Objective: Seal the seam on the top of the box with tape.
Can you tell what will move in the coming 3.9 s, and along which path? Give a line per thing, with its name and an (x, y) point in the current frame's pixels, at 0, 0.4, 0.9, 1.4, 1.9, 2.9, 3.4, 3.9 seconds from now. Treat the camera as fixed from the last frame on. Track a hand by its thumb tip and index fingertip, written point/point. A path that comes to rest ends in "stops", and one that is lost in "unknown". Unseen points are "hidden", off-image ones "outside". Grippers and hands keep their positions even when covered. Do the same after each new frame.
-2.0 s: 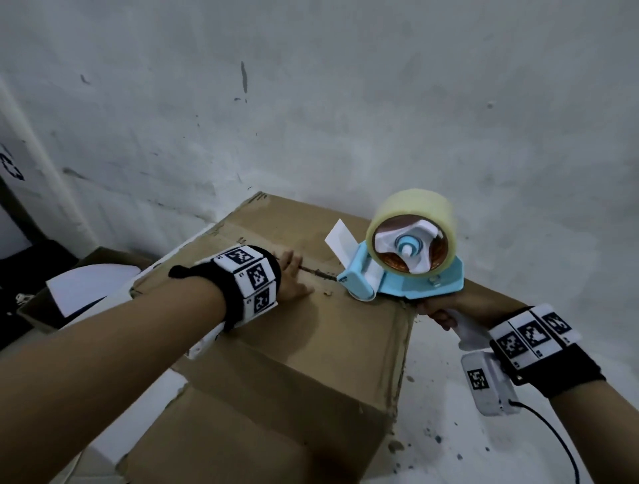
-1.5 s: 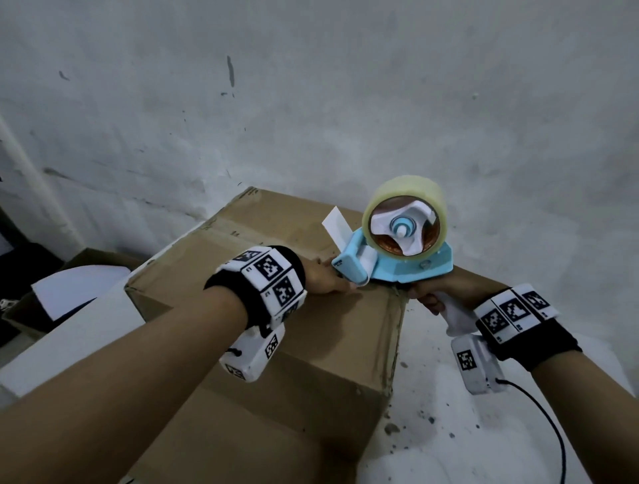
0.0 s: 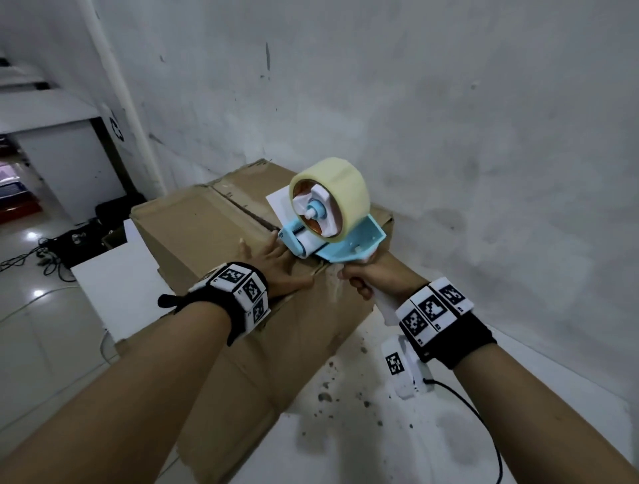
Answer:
blue and white tape dispenser with clear tape roll: (332, 232) (353, 222) (334, 233) (427, 266) (413, 296) (406, 297) (402, 300) (404, 286)
left hand: (313, 278)/(305, 236) (314, 279)/(311, 222) (312, 278)/(310, 238) (315, 280)/(310, 234) (340, 295)/(355, 248) (326, 270)/(330, 233) (332, 264)/(332, 235) (332, 259)/(335, 240)
right hand: (339, 274)/(347, 272) (340, 263)/(349, 264) (345, 279)/(351, 275) (434, 318)/(454, 313) (410, 341)/(426, 338) (390, 333)/(403, 332) (379, 336)/(389, 336) (406, 329)/(417, 324)

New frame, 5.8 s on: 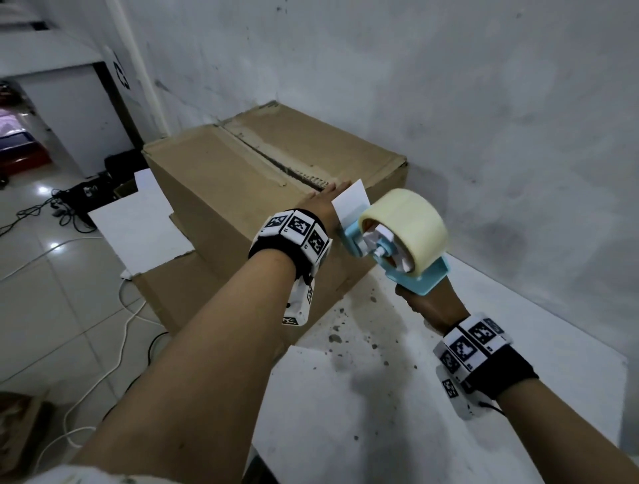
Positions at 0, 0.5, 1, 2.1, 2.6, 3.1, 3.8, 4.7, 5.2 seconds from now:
blue and white tape dispenser with clear tape roll: hidden (416, 253) (434, 240) (444, 245) (412, 215) (441, 279) (431, 249) (394, 216) (153, 256)

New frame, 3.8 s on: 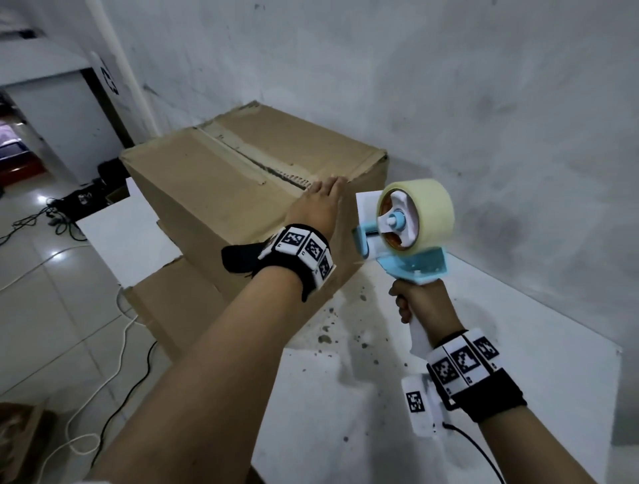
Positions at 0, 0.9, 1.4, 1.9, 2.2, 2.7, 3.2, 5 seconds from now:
blue and white tape dispenser with clear tape roll: (411, 247) (353, 219) (105, 270) (195, 235) (312, 209) (326, 143) (352, 142) (275, 193)
left hand: (329, 198)/(341, 172) (269, 203)/(265, 220) (98, 210)/(119, 217) (190, 95)/(194, 101) (318, 70)/(304, 75) (374, 104)/(368, 107) (398, 147)/(381, 139) (390, 179)/(405, 184)
right hand: (392, 296)/(402, 292) (327, 276)/(339, 284) (99, 334)/(87, 345) (172, 301)/(139, 325) (258, 245)/(234, 268) (282, 180)/(266, 186) (315, 165)/(308, 172) (244, 220)/(211, 225)

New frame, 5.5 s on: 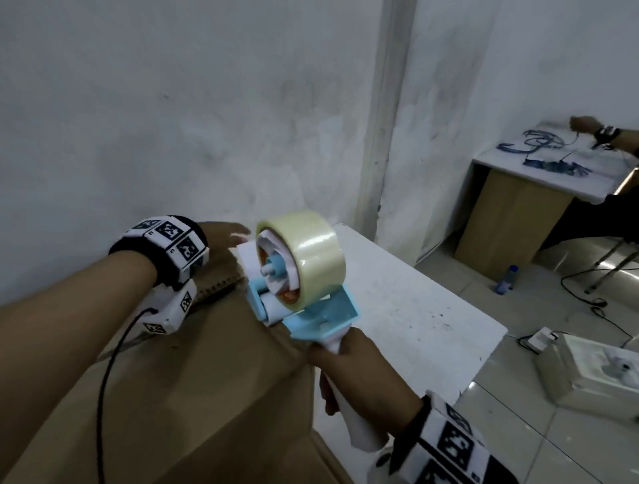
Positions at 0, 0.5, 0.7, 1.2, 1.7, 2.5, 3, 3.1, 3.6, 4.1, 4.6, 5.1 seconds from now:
blue and white tape dispenser with clear tape roll: (306, 297) (316, 291) (325, 289) (318, 303) (431, 395) (398, 404) (433, 395) (401, 402) outside (407, 422) (389, 360) (378, 319)
right hand: (303, 353)/(313, 382) (307, 338)/(315, 361) (315, 341)/(331, 362) (306, 352)/(323, 385) (422, 482)/outside (389, 468)/outside (438, 471)/outside (421, 473)/outside outside (420, 483)/outside (385, 412)/(390, 426) (379, 370)/(393, 386)

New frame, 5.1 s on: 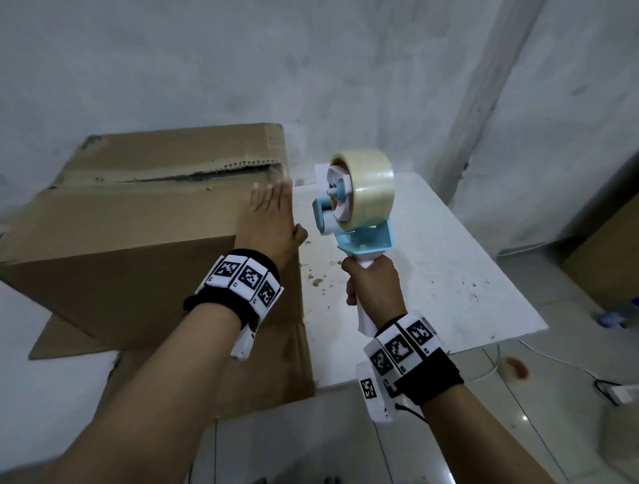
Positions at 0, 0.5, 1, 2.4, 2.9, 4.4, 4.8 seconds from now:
blue and white tape dispenser with clear tape roll: (359, 220) (368, 192) (369, 183) (353, 149) (354, 146) (353, 155) (359, 145)
left hand: (303, 223)/(289, 175) (299, 205)/(289, 188) (300, 206)/(286, 189) (277, 157)/(264, 130) (279, 140)/(261, 134) (270, 124)/(270, 117) (285, 97)/(281, 100)
right hand: (344, 264)/(348, 277) (347, 243)/(352, 257) (351, 227)/(355, 237) (352, 181)/(362, 186) (351, 176)/(362, 181) (349, 182)/(360, 184) (356, 173)/(366, 178)

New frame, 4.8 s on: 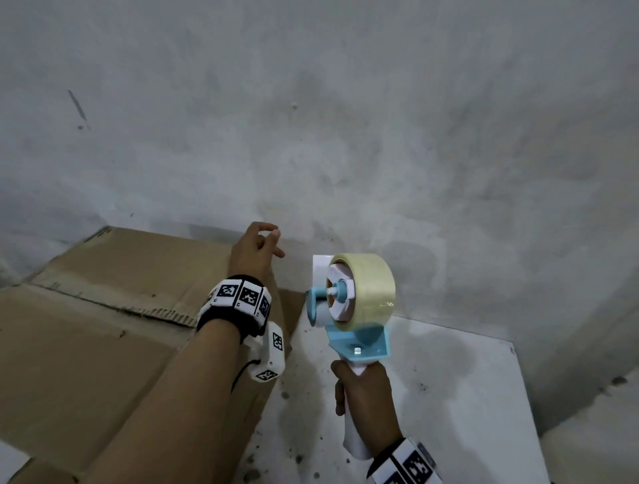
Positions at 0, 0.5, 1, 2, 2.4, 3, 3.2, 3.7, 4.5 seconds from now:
blue and white tape dispenser with clear tape roll: (355, 321) (375, 350) (66, 476) outside outside outside outside outside outside
left hand: (276, 231)/(277, 230) (290, 324)/(323, 349) outside/(23, 440) outside outside (7, 246)/(25, 252) (24, 219)/(39, 224) (83, 203)/(94, 207) (101, 206)/(100, 231)
right hand: (332, 366)/(336, 386) (343, 413)/(341, 439) outside outside outside outside outside outside outside

